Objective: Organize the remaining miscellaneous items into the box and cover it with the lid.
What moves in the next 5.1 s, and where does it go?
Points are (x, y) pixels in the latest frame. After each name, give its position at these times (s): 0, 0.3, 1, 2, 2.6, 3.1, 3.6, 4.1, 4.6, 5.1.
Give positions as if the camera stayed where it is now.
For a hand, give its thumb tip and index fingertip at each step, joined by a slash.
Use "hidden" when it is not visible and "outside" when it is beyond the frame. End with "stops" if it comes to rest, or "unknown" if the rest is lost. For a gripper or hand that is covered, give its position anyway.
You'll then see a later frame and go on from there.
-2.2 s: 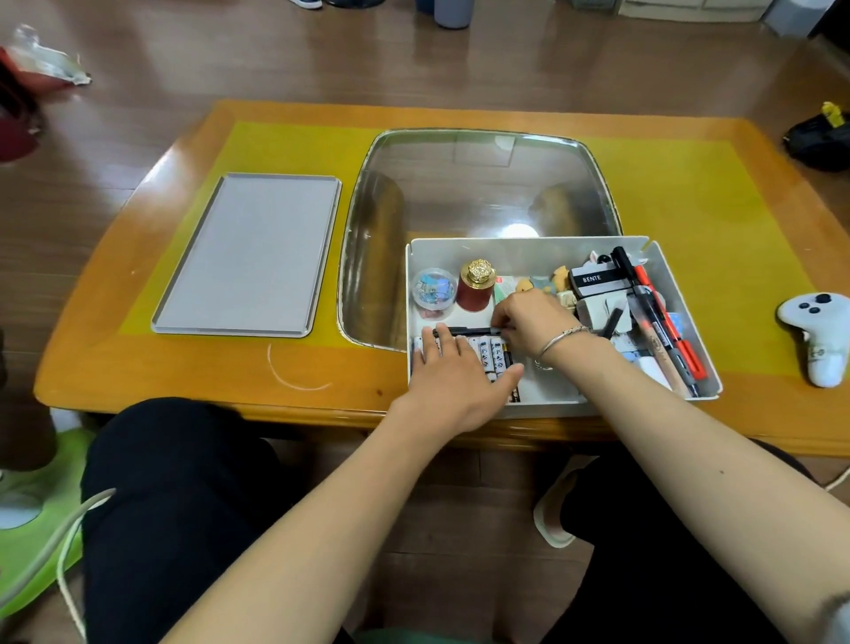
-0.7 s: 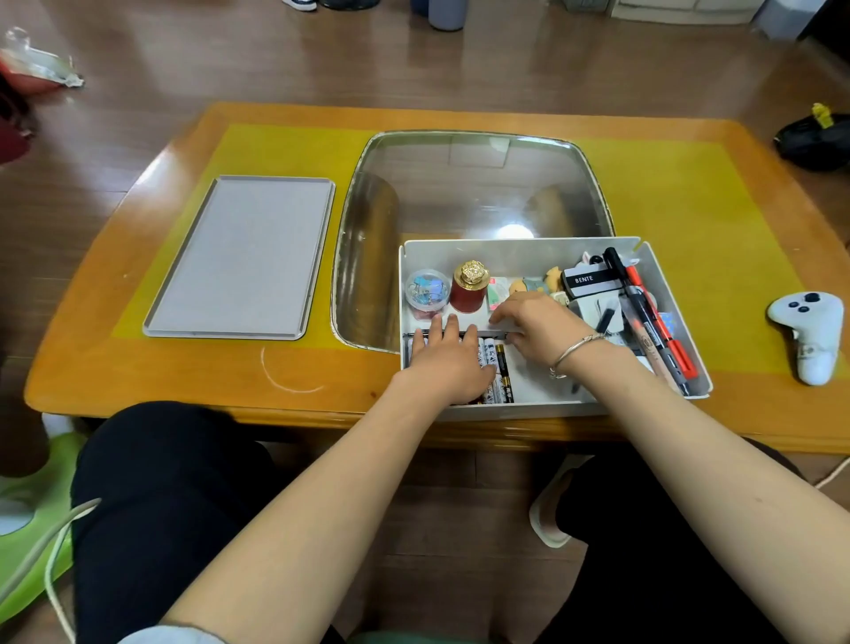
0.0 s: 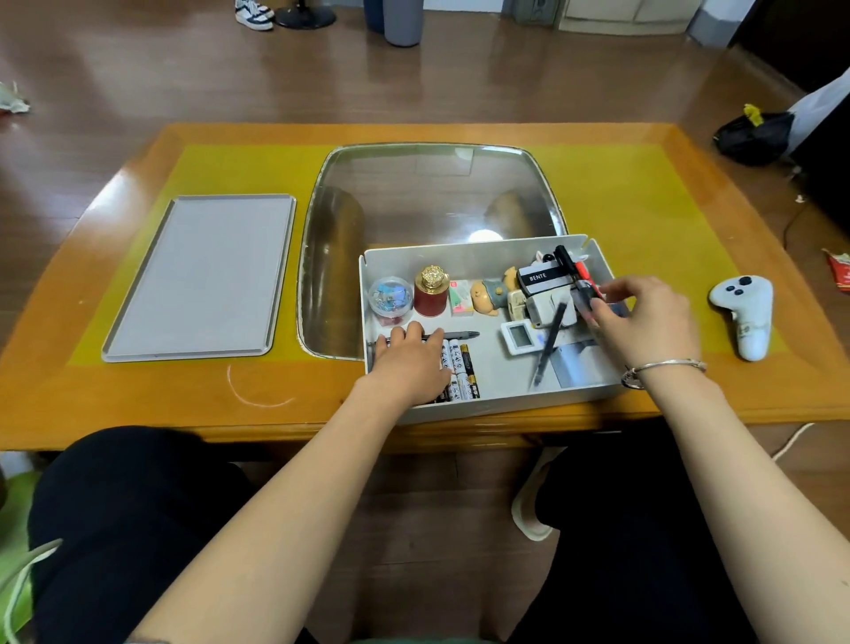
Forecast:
black gel pen with gray grip: (588, 295) (592, 298) (596, 296) (467, 315) (434, 316) (411, 327) (409, 327) (407, 328) (406, 328) (417, 332)
left hand: (451, 365)/(439, 323) (451, 368)/(441, 320) (447, 369)/(440, 324) (459, 309)/(455, 294) (413, 322)/(417, 305) (465, 366)/(427, 342) (463, 364)/(423, 329) (461, 360)/(425, 323) stops
right hand: (595, 299)/(598, 292) (589, 311)/(596, 309) (591, 300)/(603, 303) (476, 321)/(475, 313) (478, 310)/(471, 303) (456, 321)/(443, 319) (462, 322)/(446, 322) (459, 327)/(443, 327) (455, 316)/(438, 311) (552, 288)/(561, 286)

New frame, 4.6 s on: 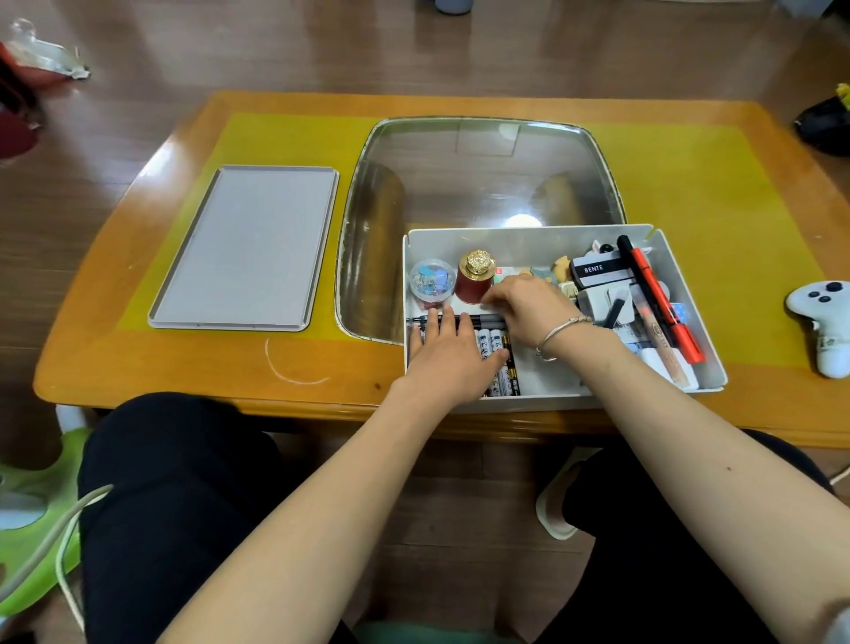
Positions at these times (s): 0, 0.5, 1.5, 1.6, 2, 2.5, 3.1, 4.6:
black gel pen with gray grip: (460, 319) (479, 329) stops
black pen with translucent cap: (608, 323) (604, 347) (601, 293) (594, 292) (530, 298) (520, 266) (482, 318) (471, 311)
left hand: (503, 345)/(461, 305) (499, 348)/(463, 305) (496, 353)/(466, 314) (496, 351)/(465, 312) (497, 332)/(492, 331) (492, 324)/(493, 304) (461, 320)/(470, 309) (496, 347)/(458, 299)
right hand: (499, 305)/(481, 299) (612, 282)/(622, 280) (609, 277)/(628, 252) (601, 279)/(626, 255) (543, 280)/(555, 248) (526, 283)/(517, 289) (523, 320)/(516, 314) (522, 318)/(508, 302)

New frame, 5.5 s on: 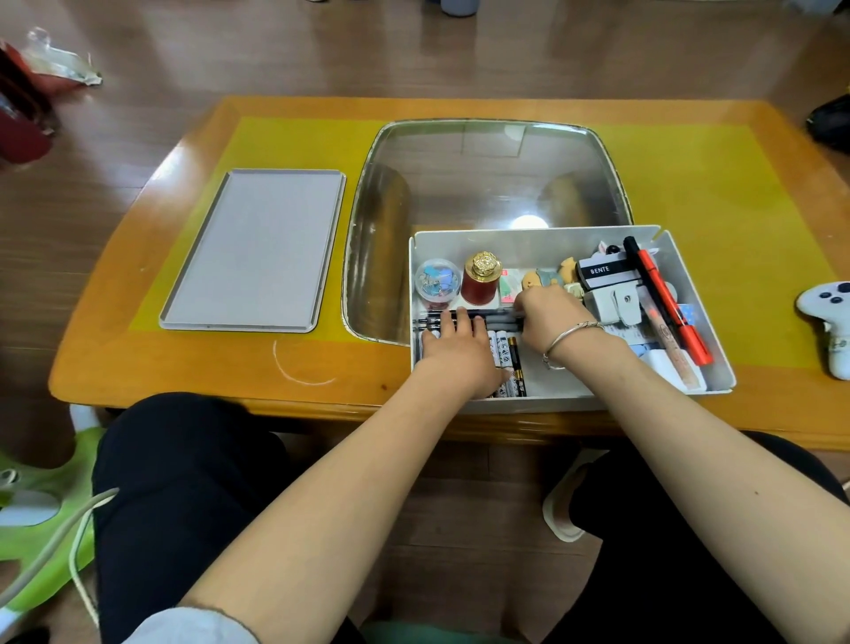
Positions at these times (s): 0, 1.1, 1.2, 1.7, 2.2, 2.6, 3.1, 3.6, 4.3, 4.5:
gray plastic storage box: (566, 319) (551, 325) (541, 326) (515, 331) stops
black pen with translucent cap: (471, 313) (446, 320) stops
translucent pink pen: (671, 344) hidden hidden hidden hidden hidden hidden hidden (589, 305) (551, 294)
black and gold battery: (521, 384) (521, 384) (521, 384) (521, 384) (509, 380) (502, 377) (487, 397) (484, 395) stops
left hand: (508, 366)/(476, 308) (414, 332)/(393, 256) (405, 332)/(384, 256) (393, 341)/(368, 266) (537, 391)/(513, 351) (503, 375)/(490, 346) (499, 385)/(491, 373) (498, 376)/(493, 351) (521, 331)/(516, 320) (515, 331)/(513, 321)
right hand: (532, 319)/(523, 311) (644, 309)/(652, 299) (640, 315)/(657, 306) (632, 312)/(645, 299) (610, 322)/(640, 312) (612, 320)/(640, 313) (617, 316)/(639, 306) (612, 348)/(639, 327) (578, 292)/(589, 263) (541, 294)/(559, 270)

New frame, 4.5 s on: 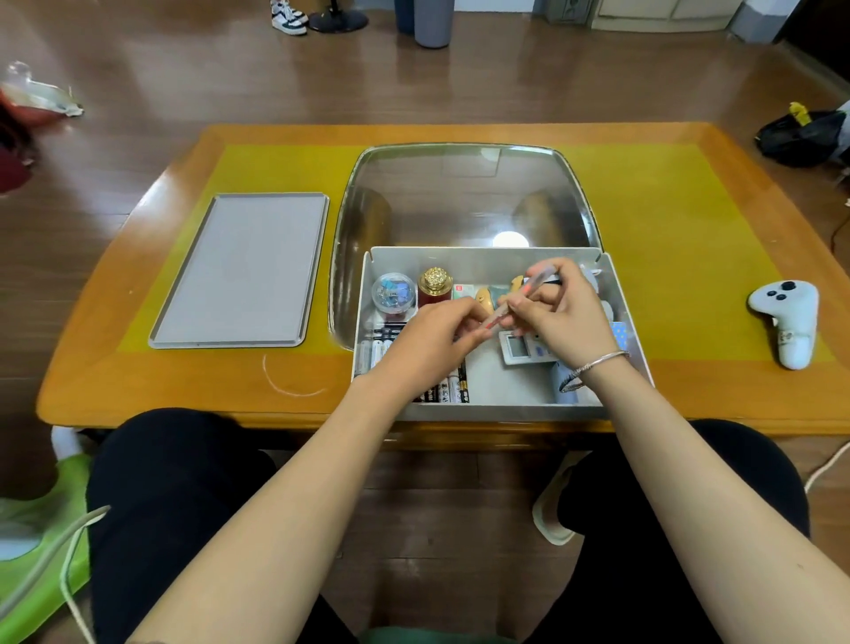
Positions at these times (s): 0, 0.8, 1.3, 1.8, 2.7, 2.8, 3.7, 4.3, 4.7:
translucent pink pen: (518, 296) (436, 317) (418, 323) stops
red marker: (612, 313) (612, 313) (612, 313) (612, 313) (590, 303) (590, 302) (493, 320) (435, 336) (439, 328)
black marker: (592, 304) (592, 304) (592, 304) (592, 304) (583, 298) (584, 294) (455, 356) (451, 402) (451, 402)
left hand: (492, 334)/(489, 326) (444, 336)/(424, 316) (460, 354)/(423, 325) (460, 355)/(426, 324) (453, 366)/(432, 330) (452, 366)/(431, 330) (425, 350)/(427, 330) (437, 339)/(440, 311) (404, 330)/(399, 307)
right hand: (513, 299)/(528, 277) (465, 307)/(466, 304) (452, 317)/(468, 311) (473, 305)/(476, 298) (582, 327)/(600, 313) (586, 320)/(600, 316) (492, 323)/(484, 312) (439, 346)/(436, 328) (471, 336)/(469, 323)

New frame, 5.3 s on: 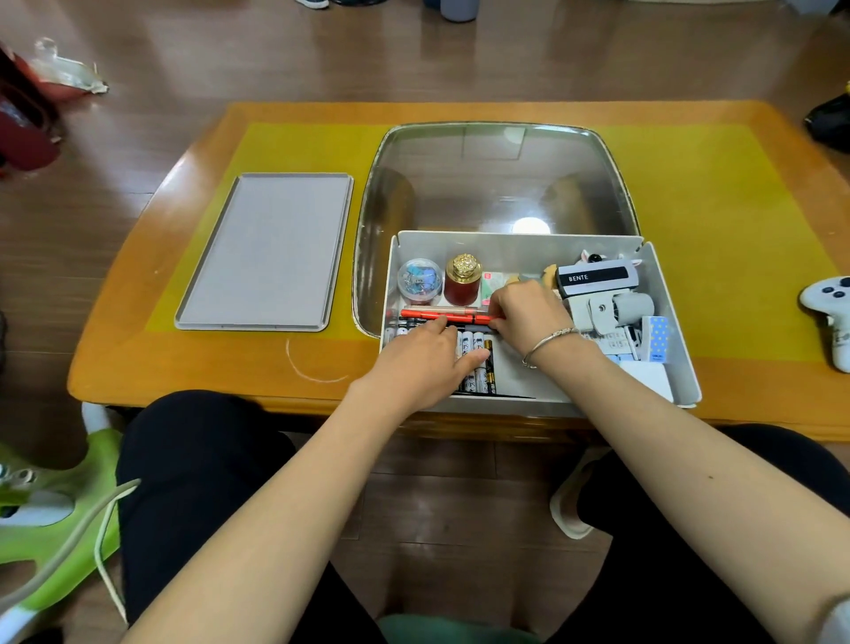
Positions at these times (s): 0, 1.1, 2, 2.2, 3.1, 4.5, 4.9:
black marker: (483, 396) (482, 368) (468, 312) (459, 304) (457, 322) (451, 325) (450, 326)
left hand: (485, 349)/(451, 323) (466, 325)/(460, 304) (458, 308)/(452, 289) (469, 302)/(473, 288) (476, 340)/(467, 313) (489, 354)/(450, 319) (487, 352)/(442, 317)
right hand: (492, 315)/(495, 311) (511, 380)/(515, 375) (510, 331)/(509, 321) (492, 331)/(491, 319) (498, 326)/(502, 320) (496, 318)/(494, 293) (494, 318)/(484, 298)

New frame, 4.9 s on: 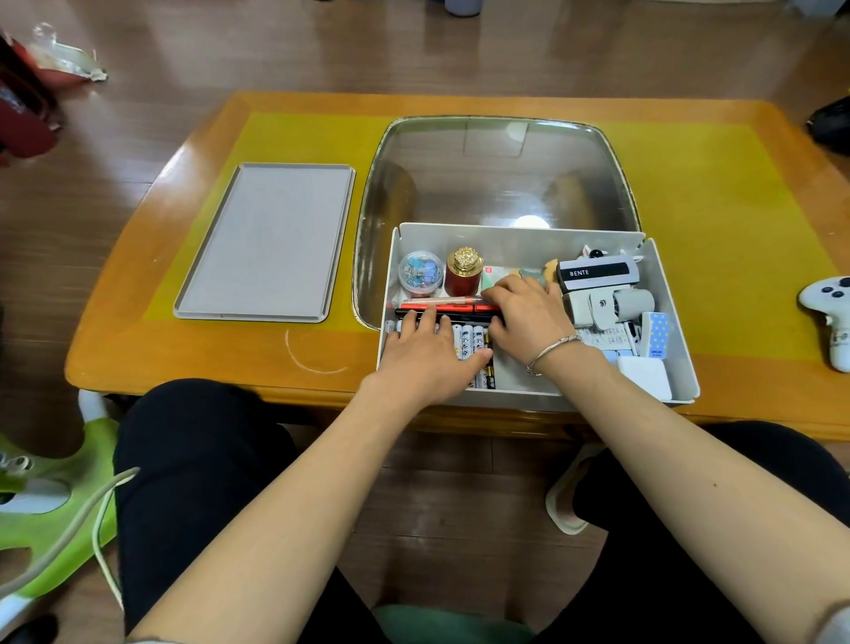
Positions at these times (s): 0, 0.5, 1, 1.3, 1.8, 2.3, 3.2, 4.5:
white plastic gadget: (611, 307) (611, 307) (611, 307) (611, 307) (604, 308) (604, 306) (558, 294) (464, 356)
black and white BENTE stapler: (598, 272) (598, 272) (598, 272) (598, 272) (598, 272) (598, 272) hidden (569, 290)
left hand: (486, 346)/(442, 310) (483, 346)/(449, 308) (490, 350)/(464, 304) (524, 326)/(514, 277) (571, 289)/(558, 264) (583, 334)/(572, 288) (536, 305)/(549, 262) (502, 331)/(499, 286)
right hand: (494, 312)/(485, 292) (517, 310)/(505, 296) (638, 305)/(627, 292) (645, 310)/(636, 282) (625, 326)/(612, 287) (643, 310)/(635, 283) (586, 318)/(585, 268) (550, 306)/(566, 278)

